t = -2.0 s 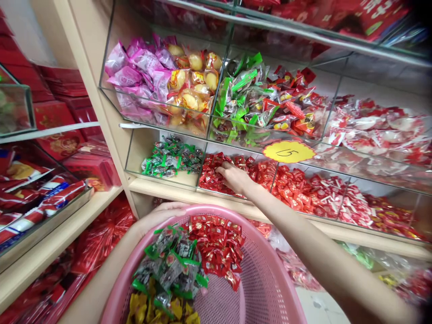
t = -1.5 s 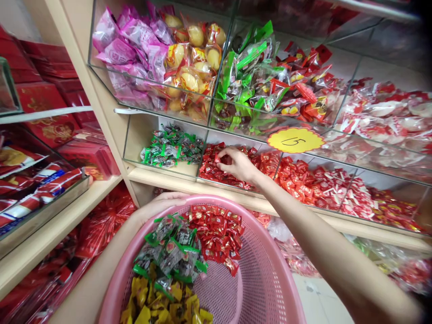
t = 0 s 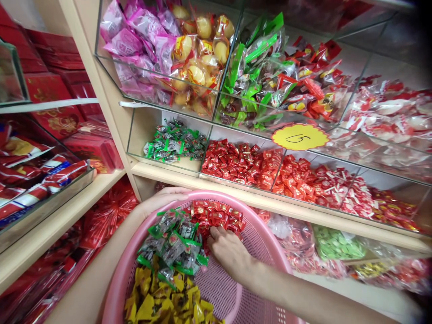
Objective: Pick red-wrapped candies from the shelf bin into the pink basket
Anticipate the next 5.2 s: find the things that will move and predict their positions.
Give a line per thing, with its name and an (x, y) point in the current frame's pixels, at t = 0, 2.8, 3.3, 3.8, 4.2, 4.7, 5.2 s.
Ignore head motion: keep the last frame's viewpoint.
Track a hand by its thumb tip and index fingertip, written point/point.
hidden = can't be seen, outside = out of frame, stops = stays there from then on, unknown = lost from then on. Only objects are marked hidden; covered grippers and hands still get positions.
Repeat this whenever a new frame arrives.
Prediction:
pink plastic basket: (204, 270) (205, 266) (204, 268) (202, 272) (203, 273) (203, 271) (205, 261)
red-wrapped candy: hidden hidden (219, 164) (253, 216) (235, 255) (238, 253) hidden
right hand: (216, 244)/(214, 248) (208, 166)/(213, 160) (216, 168)/(222, 163) (250, 223)/(246, 221) (243, 267)/(239, 258) (243, 257)/(243, 258) (218, 167)/(215, 162)

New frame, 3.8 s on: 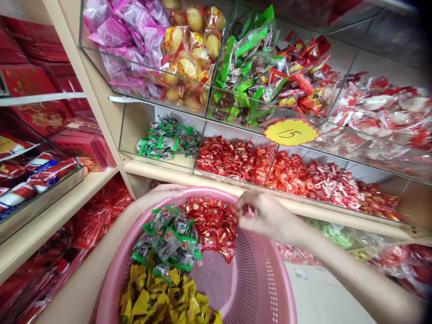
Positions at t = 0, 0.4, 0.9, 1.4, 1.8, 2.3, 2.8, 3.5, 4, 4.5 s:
pink plastic basket: (197, 266) (198, 267) (198, 266) (200, 256) (198, 260) (199, 263) (199, 264) (199, 259) (199, 262) (199, 262)
red-wrapped candy: (246, 211) (230, 249) (233, 248) hidden hidden hidden hidden hidden hidden hidden
red-wrapped candy: hidden hidden hidden hidden (209, 161) (225, 207) (206, 232) hidden hidden hidden
red-wrapped candy: hidden hidden hidden hidden hidden hidden hidden hidden (221, 164) (222, 225)
right hand: (243, 217)/(240, 215) (237, 260)/(234, 252) (238, 251)/(237, 251) (212, 164)/(209, 159) (206, 167)/(206, 165) (221, 208)/(217, 205) (210, 237)/(209, 238) (217, 165)/(223, 165) (217, 170)/(224, 167) (228, 224)/(225, 224)

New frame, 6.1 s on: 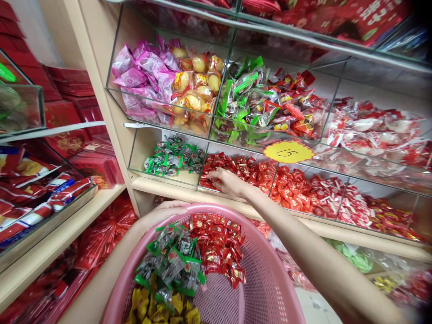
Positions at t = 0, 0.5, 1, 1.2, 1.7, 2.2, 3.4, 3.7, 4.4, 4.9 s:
pink plastic basket: (205, 278) (205, 281) (203, 286) (203, 288) (202, 290) (202, 287) stops
red-wrapped candy: hidden (210, 176) (233, 205) (244, 249) (234, 268) (235, 262) hidden hidden hidden hidden
red-wrapped candy: hidden hidden hidden hidden hidden hidden (225, 175) (243, 238) (237, 263) (237, 260)
right hand: (216, 182)/(207, 178) (209, 180)/(206, 178) (240, 211)/(233, 206) (249, 255)/(241, 250) (241, 266)/(239, 269) (243, 262)/(240, 264) (227, 181)/(224, 176) (247, 246)/(241, 240) (242, 266)/(241, 267) (245, 260)/(243, 264)

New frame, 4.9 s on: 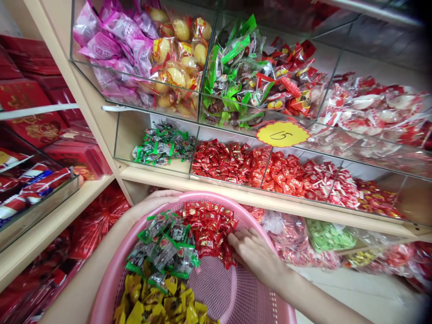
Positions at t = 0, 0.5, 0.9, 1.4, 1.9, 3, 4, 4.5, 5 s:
red-wrapped candy: hidden hidden hidden (203, 168) (205, 232) hidden hidden hidden hidden
red-wrapped candy: hidden hidden hidden hidden hidden hidden (222, 166) (234, 233) (214, 239)
right hand: (236, 244)/(234, 248) (229, 182)/(227, 183) (197, 171)/(205, 172) (201, 172)/(206, 172) (209, 236)/(210, 236) (205, 181)/(205, 181) (226, 164)/(225, 166) (242, 234)/(237, 238) (221, 239)/(219, 243)

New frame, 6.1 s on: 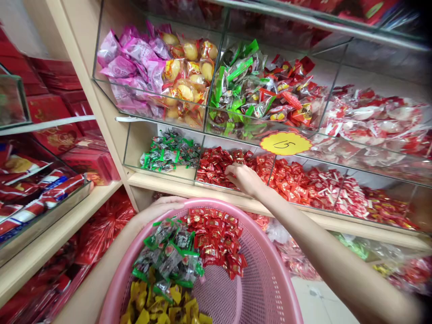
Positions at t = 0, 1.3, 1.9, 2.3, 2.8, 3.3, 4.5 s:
red-wrapped candy: hidden (234, 218) (229, 245) (225, 242) hidden hidden hidden
right hand: (231, 176)/(228, 177) (242, 225)/(236, 219) (232, 247)/(236, 249) (231, 241)/(233, 245) (230, 185)/(228, 186) (210, 183)/(219, 179) (225, 180)/(229, 179)

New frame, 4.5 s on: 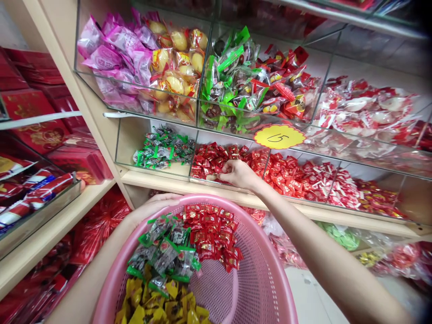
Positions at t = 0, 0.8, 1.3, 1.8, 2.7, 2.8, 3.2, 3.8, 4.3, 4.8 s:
red-wrapped candy: (221, 171) (239, 242) (235, 241) hidden hidden hidden hidden hidden hidden hidden
red-wrapped candy: hidden hidden hidden hidden hidden (212, 171) (246, 220) (237, 238) (236, 235) hidden
right hand: (220, 176)/(224, 175) (245, 241)/(243, 243) (240, 238)/(240, 241) (223, 176)/(226, 178) (205, 181)/(212, 175) (210, 178)/(216, 175) (245, 223)/(248, 224) (243, 235)/(243, 238) (242, 237)/(244, 233) (212, 175)/(206, 170)

